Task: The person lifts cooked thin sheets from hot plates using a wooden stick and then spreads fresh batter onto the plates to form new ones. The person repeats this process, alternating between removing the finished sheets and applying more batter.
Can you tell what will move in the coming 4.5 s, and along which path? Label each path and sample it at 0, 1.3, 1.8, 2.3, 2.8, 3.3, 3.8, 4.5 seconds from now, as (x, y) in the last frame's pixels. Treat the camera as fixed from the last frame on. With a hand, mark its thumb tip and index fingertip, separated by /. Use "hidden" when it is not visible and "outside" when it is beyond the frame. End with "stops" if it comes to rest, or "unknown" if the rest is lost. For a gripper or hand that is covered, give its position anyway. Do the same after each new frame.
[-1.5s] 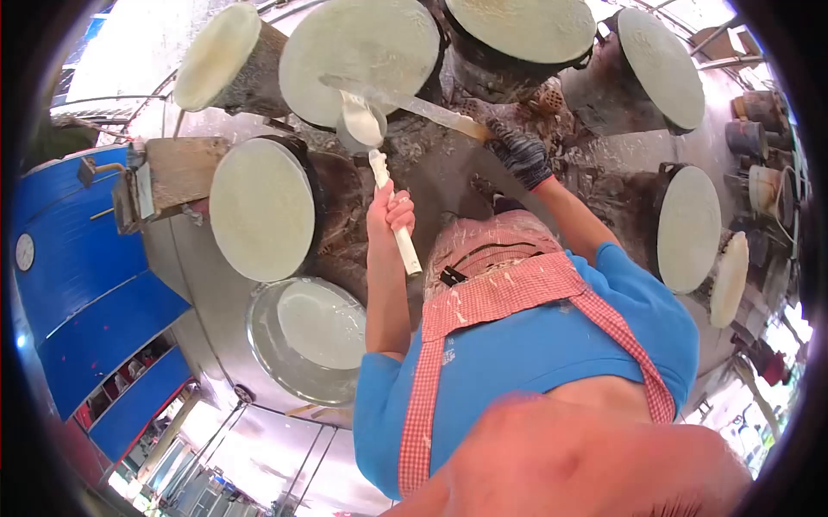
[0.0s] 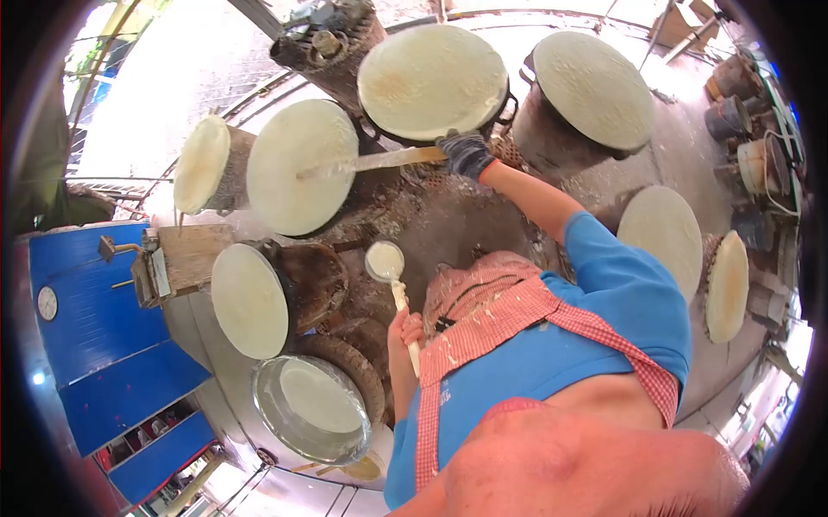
metal ladle with batter-coated handle: (400, 296) hidden (292, 348) (282, 344) (316, 418) (349, 417) (289, 462) (259, 461)
long flat wooden stick: (373, 162) hidden hidden (205, 110) (239, 331) (323, 401) (297, 419) (300, 400)
thin round cooked sheet: (433, 80) hidden (158, 186) (204, 166) (197, 184) stops

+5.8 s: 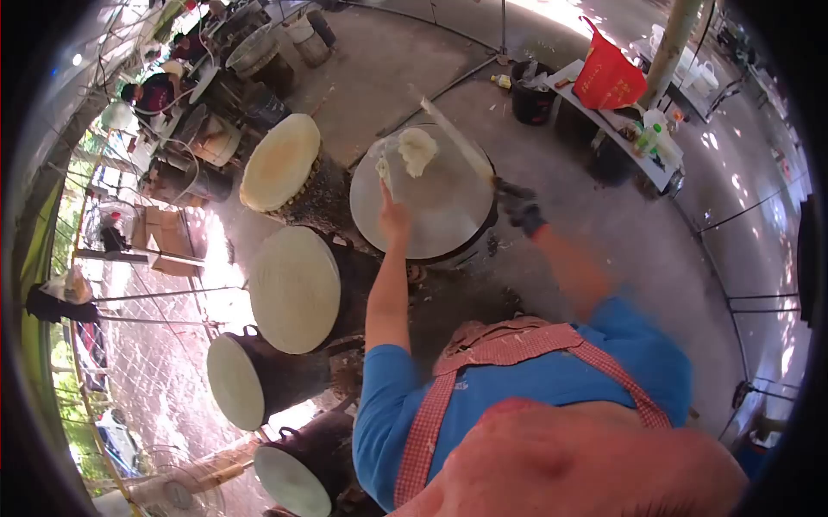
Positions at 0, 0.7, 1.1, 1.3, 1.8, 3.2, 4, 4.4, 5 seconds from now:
metal ladle with batter-coated handle: (384, 174) (383, 291) (389, 294) (391, 295) (410, 343) (436, 383) (405, 400) (406, 424) (425, 401)
long flat wooden stick: (454, 136) (417, 188) (419, 191) (443, 156) (418, 185) (446, 199) (445, 266) (440, 256) (484, 189)
left hand: (398, 207)/(380, 181) (401, 314)/(378, 295) (408, 316)/(383, 299) (412, 316)/(386, 300) (434, 350)/(414, 347) (455, 379)/(446, 382) (419, 411)/(417, 412) (427, 445)/(418, 424) (438, 419)/(443, 435)
right hand: (505, 193)/(497, 188) (458, 202)/(460, 202) (477, 217)/(471, 204) (473, 165)/(471, 173) (474, 179)/(472, 179) (488, 149)/(486, 152) (500, 287)/(493, 279) (484, 281)/(483, 271) (517, 227)/(515, 221)

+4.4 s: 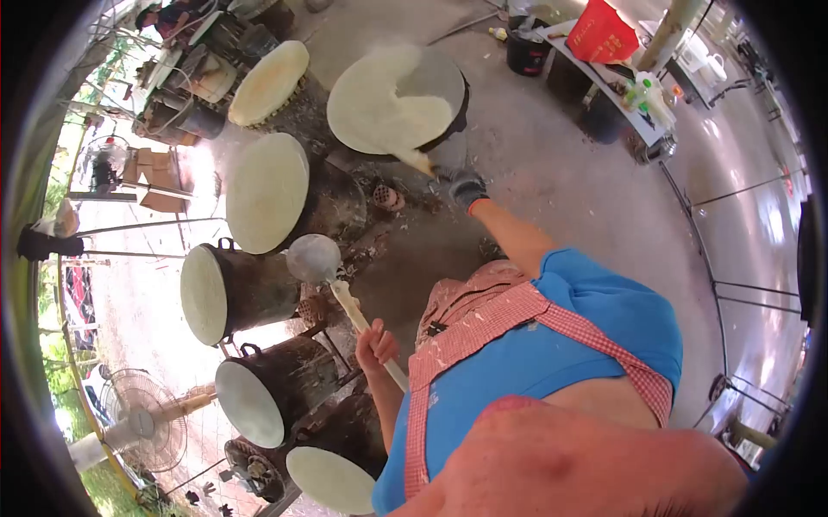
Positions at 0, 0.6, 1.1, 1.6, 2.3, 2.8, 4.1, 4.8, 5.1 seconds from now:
metal ladle with batter-coated handle: (347, 302) (371, 283) (394, 240) (393, 244) (362, 248) (356, 158) (474, 418) (580, 392) (566, 406)
long flat wooden stick: (404, 151) (451, 93) (434, 106) (441, 69) (446, 50) (443, 95) (369, 407) (549, 427) (537, 425)
left hand: (366, 330)/(360, 306) (383, 306)/(387, 324) (405, 259)/(400, 273) (413, 257)/(412, 269) (370, 259)/(371, 271) (365, 164)/(360, 177) (480, 410)/(483, 406) (576, 391)/(579, 388) (563, 406)/(566, 400)
right hand: (446, 179)/(447, 172) (482, 128)/(481, 126) (471, 131)/(474, 125) (458, 79)/(455, 82) (472, 72)/(471, 75) (485, 105)/(480, 98) (376, 340)/(371, 340) (520, 432)/(512, 432) (505, 424)/(495, 423)

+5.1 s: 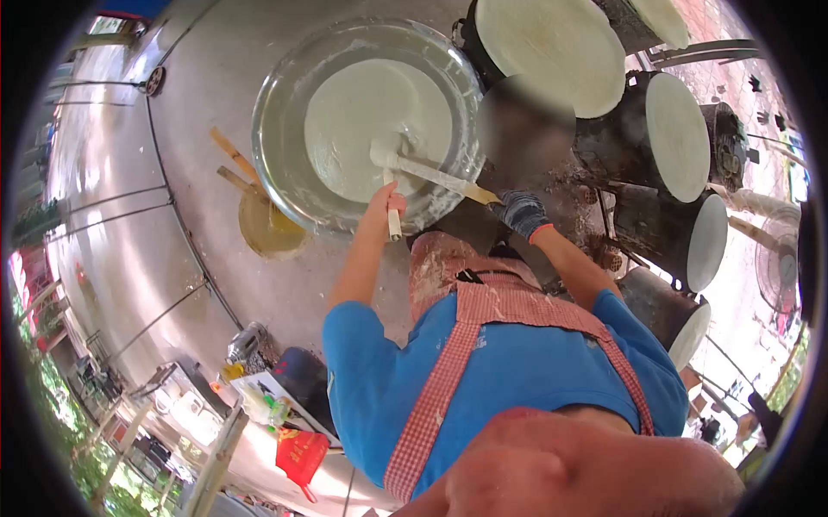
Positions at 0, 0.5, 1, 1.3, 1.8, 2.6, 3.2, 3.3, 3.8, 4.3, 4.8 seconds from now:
metal ladle with batter-coated handle: (389, 184) (186, 459) (342, 235) (462, 219) (674, 264) (733, 245) (696, 217) (694, 217) (696, 222) (694, 223) (677, 231)
long flat wooden stick: (440, 178) (496, 26) (465, 185) (537, 205) (647, 288) (719, 288) (716, 265) (721, 252) (719, 281) (721, 252) (702, 247)
left hand: (393, 184)/(391, 195) (259, 450)/(248, 418) (348, 257)/(356, 279) (446, 244)/(446, 264) (671, 258)/(675, 269) (719, 247)/(730, 242) (685, 226)/(693, 213) (684, 227)/(692, 212) (686, 233)/(695, 215) (686, 239)/(692, 218) (669, 254)/(673, 228)
right hand: (492, 210)/(502, 204) (618, 171)/(627, 129) (540, 237)/(542, 219) (577, 251)/(581, 240) (631, 342)/(629, 341) (701, 303)/(702, 302) (698, 276)/(696, 276) (706, 269)/(703, 269) (703, 293)/(699, 290) (706, 285)/(704, 280) (698, 285)/(698, 280)

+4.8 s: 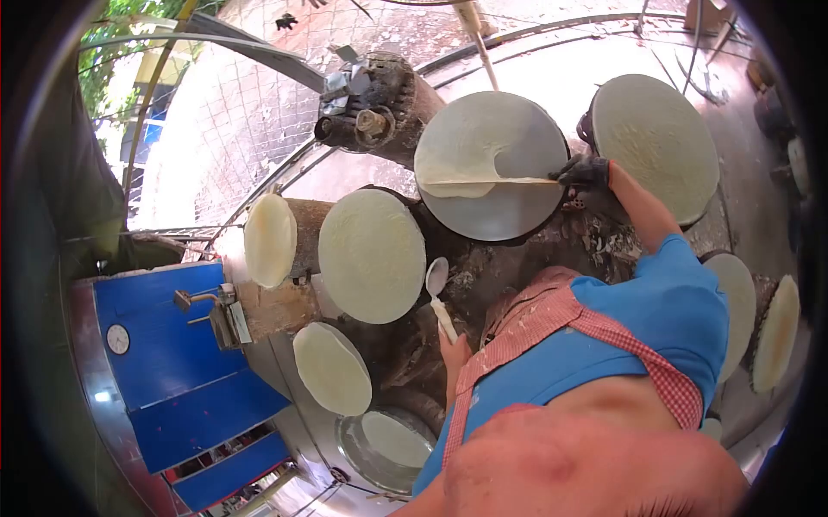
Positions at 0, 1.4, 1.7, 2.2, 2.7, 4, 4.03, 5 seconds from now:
metal ladle with batter-coated handle: (442, 315) (439, 365) (429, 374) (417, 398) (427, 389) (437, 361) (435, 361) (465, 288)
long flat wooden stick: (492, 181) (560, 202) (515, 261) (487, 251) (535, 230) (529, 195) (547, 189) (505, 227)
left hand: (464, 334)/(442, 318) (458, 380)/(438, 366) (444, 391)/(428, 375) (435, 415)/(429, 402) (436, 409)/(440, 413) (440, 378)/(439, 390) (439, 377)/(438, 389) (478, 297)/(475, 294)
right hand: (554, 168)/(549, 166) (654, 208)/(651, 209) (545, 305)/(544, 291) (519, 283)/(521, 271) (558, 271)/(563, 260) (560, 238)/(562, 227) (569, 225)/(568, 217) (570, 284)/(564, 272)

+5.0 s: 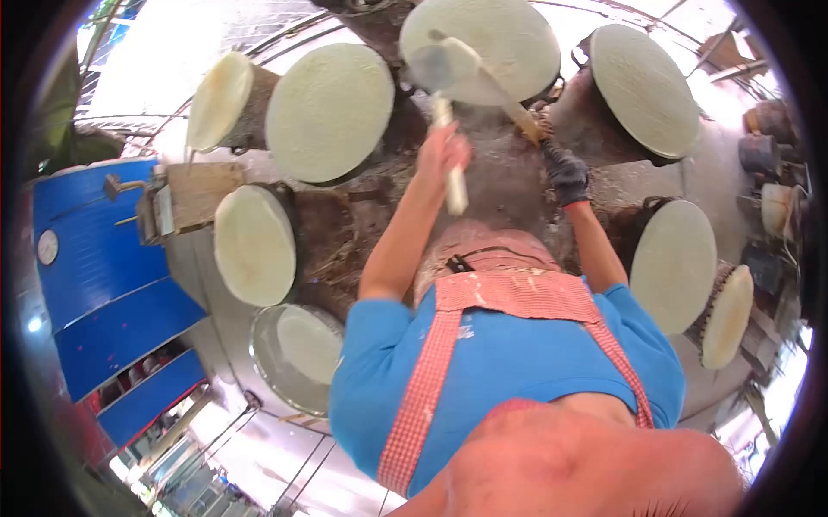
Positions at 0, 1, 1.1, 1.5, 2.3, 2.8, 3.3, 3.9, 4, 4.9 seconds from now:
metal ladle with batter-coated handle: (444, 120) (391, 354) (388, 362) (364, 372) (279, 317) (304, 357) (345, 378) (296, 404) (275, 433) (295, 443)
long flat wooden stick: (492, 85) (304, 278) (303, 299) (253, 305) (243, 51) (191, 112) (307, 368) (292, 371) (277, 386) (289, 394)
thin round cooked sheet: (254, 246) (254, 246) (254, 246) (244, 252) (226, 102) (217, 108) stops
left hand: (457, 131)/(452, 131) (399, 361)/(404, 369) (399, 374)/(403, 379) (374, 375)/(379, 384) (285, 326)/(291, 334) (308, 361)/(311, 364) (345, 374)/(348, 377) (298, 402)/(305, 405) (277, 432)/(285, 434) (305, 443)/(313, 448)
right hand: (549, 159)/(545, 144) (329, 231)/(323, 229) (308, 244)/(299, 245) (242, 251)/(239, 248) (243, 68)/(247, 70) (219, 112)/(226, 101) (294, 347)/(290, 340) (301, 357)/(295, 348) (279, 371)/(270, 363) (297, 361)/(301, 360)

